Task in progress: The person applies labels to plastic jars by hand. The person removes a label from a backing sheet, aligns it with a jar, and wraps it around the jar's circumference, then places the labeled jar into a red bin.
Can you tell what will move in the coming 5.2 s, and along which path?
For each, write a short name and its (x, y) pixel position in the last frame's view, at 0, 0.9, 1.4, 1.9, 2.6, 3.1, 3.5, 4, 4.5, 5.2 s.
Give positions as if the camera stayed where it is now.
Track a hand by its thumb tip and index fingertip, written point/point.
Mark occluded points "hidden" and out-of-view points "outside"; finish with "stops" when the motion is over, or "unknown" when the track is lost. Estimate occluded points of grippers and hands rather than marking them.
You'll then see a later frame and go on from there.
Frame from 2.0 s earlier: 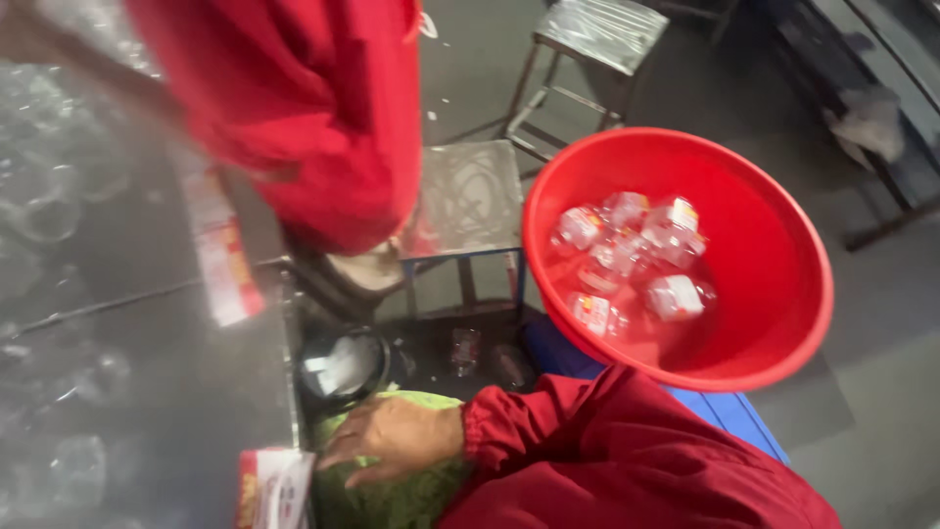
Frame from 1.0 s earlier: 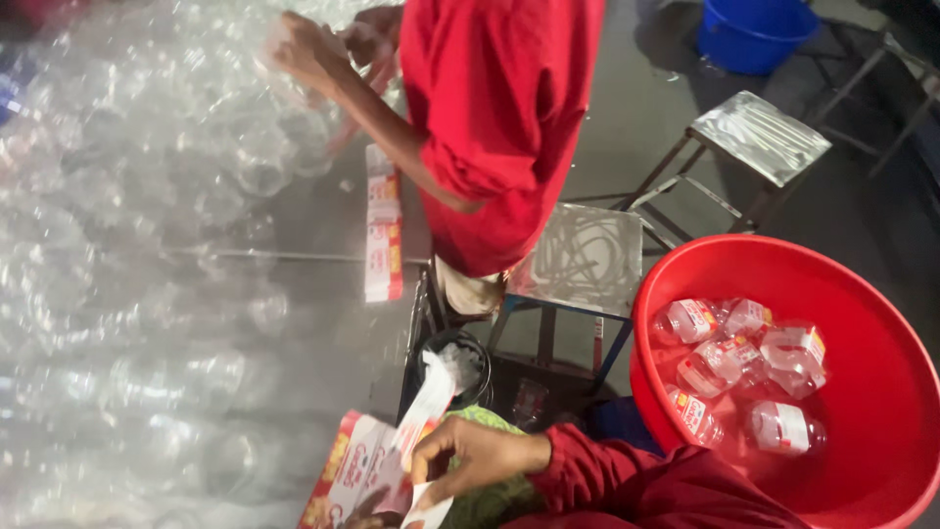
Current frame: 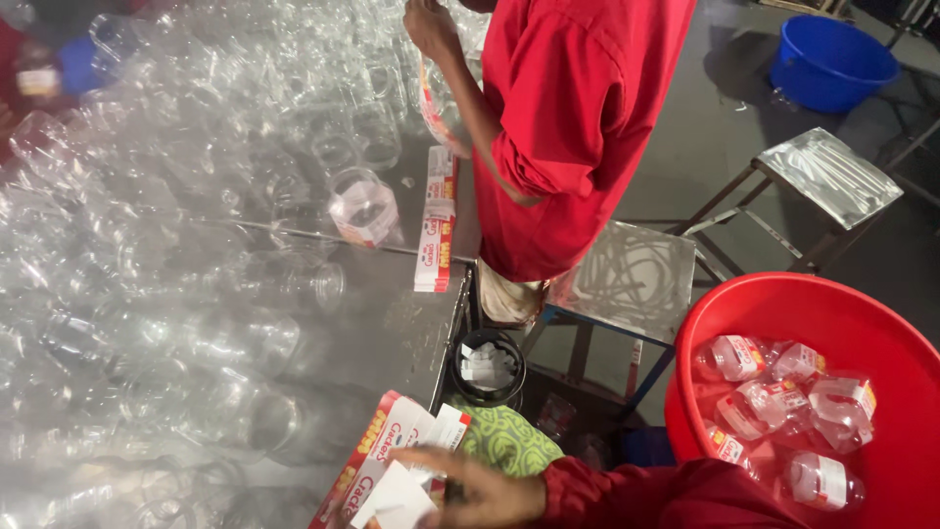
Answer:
red and white Crackers label: (404, 485) (424, 460) (441, 493) (407, 457) (490, 371) (571, 341) (534, 421) (470, 474) (453, 392) (463, 388)
clear plastic jar: hidden hidden hidden hidden hidden (367, 457) (419, 477) (435, 480) (435, 402) (432, 413)
left hand: (394, 475)/(387, 463) (405, 501)/(379, 469) (420, 481)/(419, 470) (357, 464)/(356, 456) (283, 378)/(215, 331) (369, 457)/(320, 448) (410, 487)/(394, 463) (413, 510)/(411, 442) (397, 425)/(381, 403) (438, 451)/(381, 406)
right hand: (430, 498)/(423, 481) (455, 443)/(449, 441) (430, 455)/(443, 458) (466, 345)/(468, 337) (511, 366)/(505, 371) (573, 312)/(564, 313) (508, 393)/(509, 388) (503, 419)/(500, 393) (502, 410)/(491, 405) (460, 408)/(458, 366)

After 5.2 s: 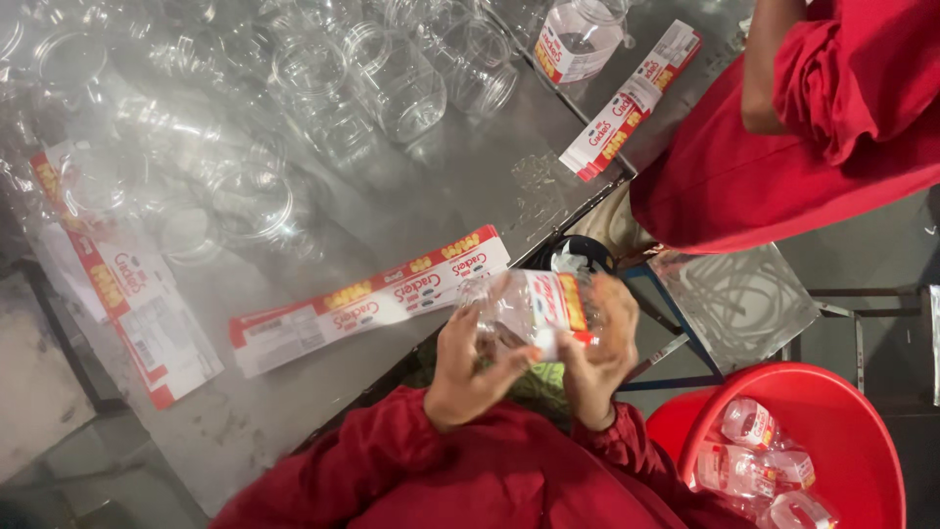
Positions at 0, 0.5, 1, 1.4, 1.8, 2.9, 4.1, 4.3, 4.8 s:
red and white Crackers label: (555, 312) (765, 420) hidden hidden hidden hidden hidden hidden hidden
clear plastic jar: (542, 313) (772, 420) hidden hidden hidden hidden hidden hidden hidden
red and white Crackers label: (370, 301) (370, 301) (386, 301) (456, 291) (714, 142) (520, 342) (511, 369) (493, 357) (487, 355)
left hand: (534, 347)/(508, 274) (461, 311)/(453, 271) (451, 308)/(454, 293) (423, 321)/(412, 286) (445, 328)/(428, 282) (437, 326)/(435, 322) (478, 352)/(479, 342) (475, 335)/(480, 329) (480, 326)/(481, 316)
right hand: (561, 327)/(587, 293) (771, 389)/(812, 365) (511, 315)/(520, 284) (478, 316)/(479, 308) (662, 271)/(664, 270) (521, 323)/(508, 310) (487, 349)/(496, 343) (490, 341)/(486, 319) (493, 326)/(497, 313)

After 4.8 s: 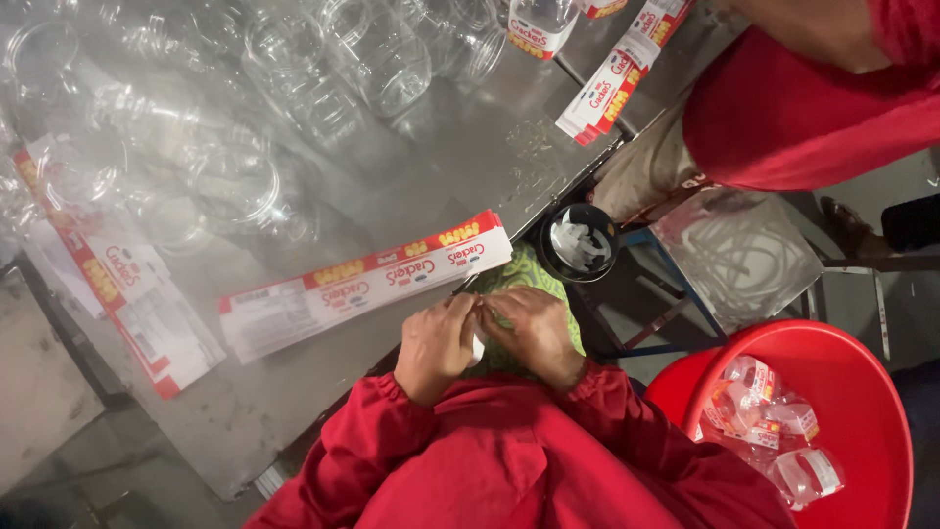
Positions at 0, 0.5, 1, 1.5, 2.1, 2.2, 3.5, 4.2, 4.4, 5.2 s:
red and white Crackers label: (474, 347) (457, 316) (487, 331) (622, 289) (498, 388) (492, 377) (533, 291) (559, 282) (740, 349) hidden
clear plastic jar: hidden hidden hidden (307, 239) (486, 365) (483, 360) (514, 292) (550, 282) (742, 351) hidden
red and white Crackers label: (364, 284) (364, 284) (364, 284) (364, 284) (364, 284) (364, 284) (364, 284) (364, 284) (364, 284) (493, 264)
left hand: (472, 315)/(473, 304) (445, 300)/(441, 295) (460, 291)/(455, 274) (351, 243)/(338, 240) (472, 373)/(471, 341) (467, 369)/(470, 335) (505, 335)/(488, 266) (534, 310)/(519, 277) (471, 292)/(452, 255) (428, 297)/(423, 269)
right hand: (486, 314)/(490, 300) (578, 232)/(575, 248) (509, 334)/(511, 312) (677, 282)/(674, 274) (520, 348)/(528, 340) (535, 341)/(543, 331) (531, 351)/(535, 333) (584, 286)/(594, 241) (757, 356)/(791, 321) (617, 258)/(611, 248)

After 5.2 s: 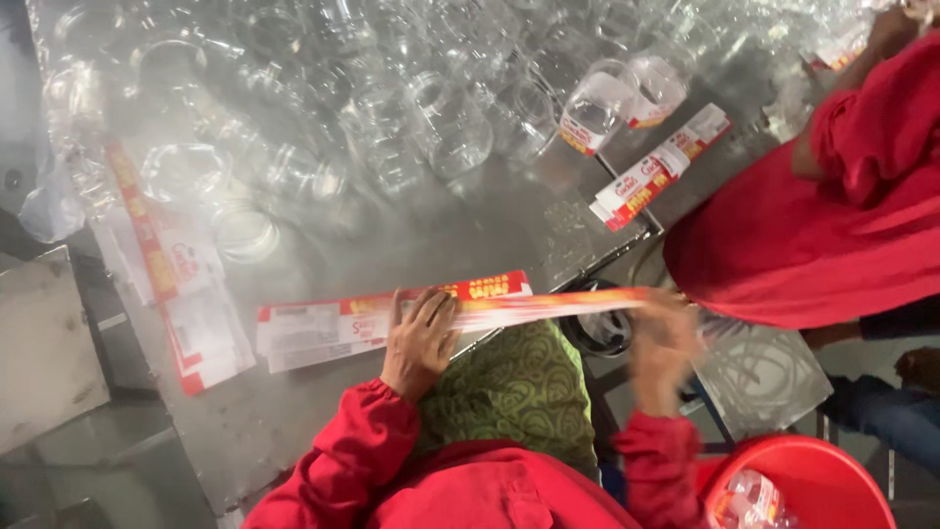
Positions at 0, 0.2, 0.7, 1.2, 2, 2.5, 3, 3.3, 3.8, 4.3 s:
red and white Crackers label: (529, 306) (501, 282) (497, 331) (510, 341) (506, 360) (542, 344) (514, 382) (515, 380) (509, 387) (516, 381)
left hand: (457, 331)/(457, 304) (504, 379)/(499, 333) (498, 388)/(503, 385) (509, 380)/(507, 379) (435, 354)/(428, 343) (462, 349)/(450, 331) (501, 374)/(503, 365) (501, 362)/(501, 357) (498, 363)/(497, 361) (500, 352)/(501, 351)
right hand: (638, 318)/(634, 309) (625, 366)/(625, 361) (522, 376)/(527, 381) (542, 401)/(534, 360) (575, 358)/(574, 359) (593, 344)/(595, 348) (516, 363)/(522, 362) (511, 367)/(510, 360) (507, 374)/(508, 357) (513, 363)/(516, 347)

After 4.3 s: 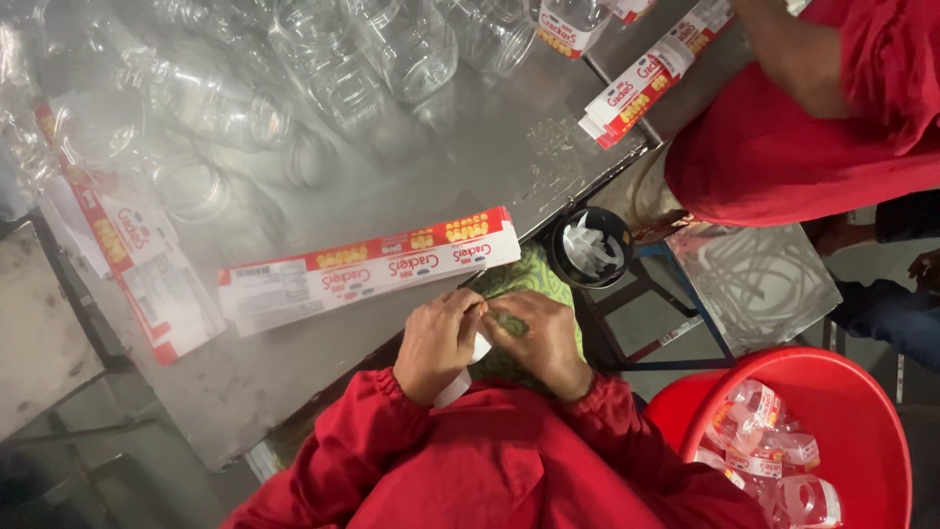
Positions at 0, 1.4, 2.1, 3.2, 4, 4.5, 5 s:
red and white Crackers label: (473, 353) (595, 288) (612, 323) (548, 323) (534, 289) (538, 299) (593, 295)
clear plastic jar: hidden hidden (490, 334) (543, 313) (522, 281) (523, 298) (584, 295)
left hand: (476, 311)/(478, 309) (399, 154)/(386, 101) (485, 302)/(486, 285) (522, 315)/(526, 261) (511, 294)/(499, 259) (527, 318)/(501, 255) (532, 321)/(521, 273)
right hand: (494, 320)/(496, 303) (617, 298)/(612, 289) (657, 309)/(653, 313) (608, 306)/(604, 297) (528, 348)/(529, 339) (552, 309)/(562, 297) (635, 301)/(633, 257)

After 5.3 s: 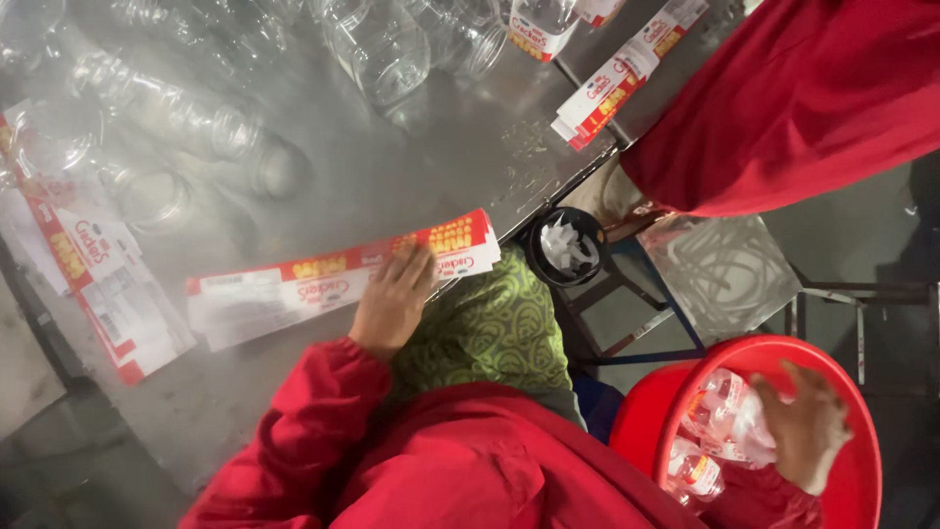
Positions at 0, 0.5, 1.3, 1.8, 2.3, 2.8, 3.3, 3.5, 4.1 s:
red and white Crackers label: (341, 276) (333, 279) (450, 341) (462, 360) (452, 382) (405, 420) (439, 395) (432, 449) (422, 387)
left hand: (435, 288)/(431, 257) (434, 287)/(430, 273) (469, 342)/(478, 337) (466, 356)/(472, 334) (465, 352)/(469, 339) (448, 352)/(439, 343) (442, 341)/(434, 316) (475, 374)/(473, 357) (456, 348)/(456, 338)
right hand: (748, 370)/(785, 347) (496, 288)/(499, 274) (504, 324)/(503, 324) (488, 341)/(490, 331) (496, 353)/(494, 339) (536, 315)/(523, 310) (502, 325)/(494, 328) (476, 372)/(480, 360) (482, 334)/(486, 330)

